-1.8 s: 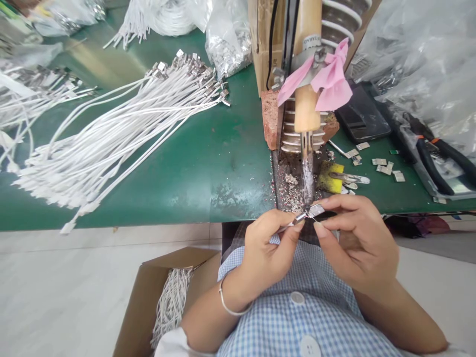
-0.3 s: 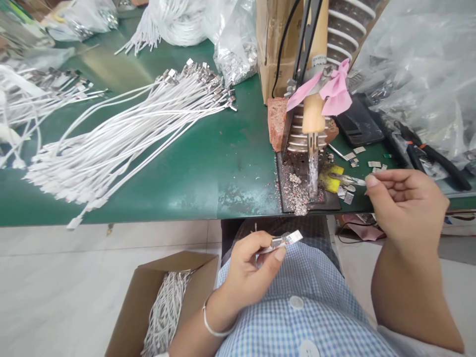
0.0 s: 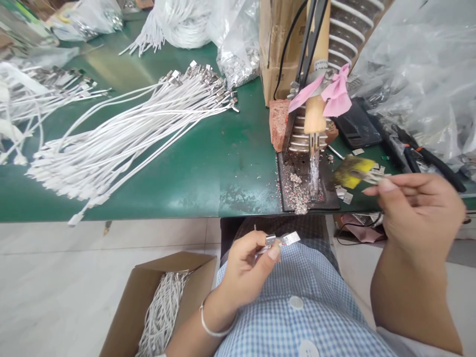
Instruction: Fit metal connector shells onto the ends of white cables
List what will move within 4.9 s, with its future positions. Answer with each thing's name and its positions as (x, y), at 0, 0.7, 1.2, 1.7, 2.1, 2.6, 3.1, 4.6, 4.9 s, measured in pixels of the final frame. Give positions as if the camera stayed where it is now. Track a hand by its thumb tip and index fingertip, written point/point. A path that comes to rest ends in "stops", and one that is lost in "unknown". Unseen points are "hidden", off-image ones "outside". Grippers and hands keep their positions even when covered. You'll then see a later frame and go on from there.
bunch of white cables with metal connectors: (274, 242) (271, 242) (272, 235) (289, 224) (296, 214) (297, 207) stops
yellow sponge in a metal clip: (358, 174) (335, 191) (335, 199) (342, 179) stops
left hand: (275, 248)/(274, 256) (274, 249)/(274, 255) (276, 240)/(277, 247) (293, 231)/(287, 237) (299, 222)/(294, 228) (301, 214)/(299, 219) (301, 219)/(302, 217) (304, 220)/(303, 221) (307, 217)/(304, 223)
right hand: (378, 182)/(384, 182) (357, 205)/(353, 194) (360, 214)/(356, 203) (335, 229)/(327, 224) (321, 222)/(323, 219) (322, 219)/(326, 217) stops

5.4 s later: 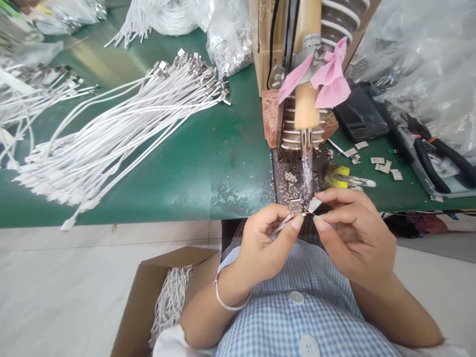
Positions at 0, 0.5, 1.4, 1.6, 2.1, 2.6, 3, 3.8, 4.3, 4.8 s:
bunch of white cables with metal connectors: (294, 211) (293, 214) (293, 220) (292, 224) (289, 230) (293, 239) (298, 241) (286, 239) (283, 240) (281, 241)
thin solder wire: (312, 214) (311, 220) (318, 223) (321, 229) (313, 244) (305, 258) (309, 246) (316, 224) (310, 212) hidden
left hand: (302, 223)/(299, 228) (301, 226)/(298, 231) (298, 232)/(293, 238) (297, 236)/(292, 241) (294, 240)/(289, 247) (295, 251)/(294, 252) (297, 253)/(298, 253) (289, 250)/(287, 256) (288, 250)/(284, 256) (284, 250)/(281, 258)
right hand: (318, 224)/(321, 223) (317, 229)/(320, 228) (323, 233)/(327, 235) (326, 236)/(330, 240) (333, 249)/(335, 253) (314, 261)/(315, 267) (312, 259)/(313, 266) (324, 235)/(325, 239) (318, 221)/(316, 223) (376, 202)/(378, 202)

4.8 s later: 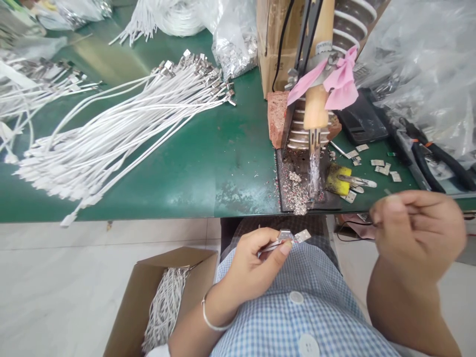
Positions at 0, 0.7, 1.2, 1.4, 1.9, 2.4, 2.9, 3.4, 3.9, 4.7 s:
bunch of white cables with metal connectors: (285, 238) (285, 243) (285, 244) (288, 248) (286, 244) (282, 241) (291, 240) (300, 239) (305, 253) (292, 221)
yellow sponge in a metal clip: (344, 179) (349, 177) (341, 186) (336, 192) (339, 202) (338, 203) (330, 181) stops
left hand: (288, 246)/(284, 255) (288, 251)/(285, 259) (288, 251)/(286, 258) (293, 255)/(288, 263) (288, 252)/(285, 261) (283, 249)/(282, 256) (293, 247)/(289, 255) (298, 247)/(303, 248) (301, 257)/(308, 260) (296, 229)/(294, 234)
right hand: (377, 200)/(380, 200) (373, 182)/(381, 180) unknown

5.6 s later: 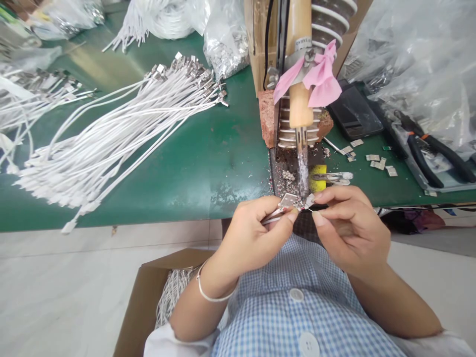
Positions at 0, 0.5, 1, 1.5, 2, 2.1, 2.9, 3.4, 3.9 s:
bunch of white cables with metal connectors: (288, 205) (288, 205) (288, 207) (289, 214) (289, 208) (289, 210) (289, 235) (292, 237) (288, 241)
thin solder wire: (310, 210) (310, 210) (306, 214) (309, 222) (311, 214) (311, 216) hidden hidden hidden
left hand: (293, 215)/(287, 230) (293, 214)/(287, 231) (291, 217)/(287, 232) (292, 224)/(288, 235) (292, 219)/(290, 229) (293, 220)/(290, 230) (295, 243)/(293, 249) (296, 247)/(297, 251) (293, 250)/(292, 255)
right hand: (315, 218)/(318, 219) (315, 217)/(318, 217) (312, 222)/(315, 221) (315, 230)/(319, 230) (315, 223)/(318, 222) (315, 224)/(319, 223) (319, 246)/(320, 249) (318, 247)/(320, 250) (325, 258)/(328, 262)

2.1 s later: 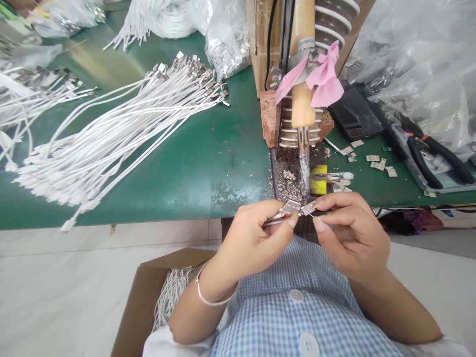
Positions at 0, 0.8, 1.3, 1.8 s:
bunch of white cables with metal connectors: (289, 209) (290, 234) (292, 236) (288, 240)
left hand: (294, 219)/(291, 229) (295, 242)/(294, 248) (296, 246)/(298, 251) (293, 249)/(293, 254)
right hand: (316, 224)/(319, 223) (319, 245)/(321, 248) (319, 246)/(321, 249) (326, 258)/(328, 261)

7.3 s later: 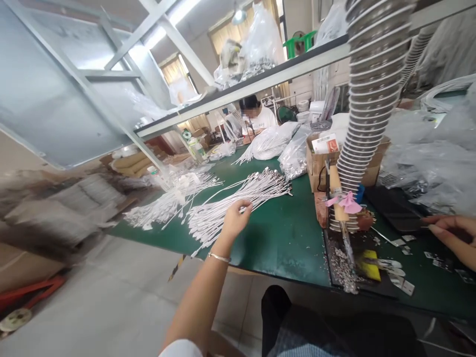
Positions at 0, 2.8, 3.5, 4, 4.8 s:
bunch of white cables with metal connectors: hidden (282, 284) outside outside (344, 292)
left hand: (249, 207)/(250, 207) outside outside outside (358, 295)/(362, 310)
right hand: (426, 227)/(430, 229) (283, 352)/(287, 351) outside outside (382, 303)/(383, 300)

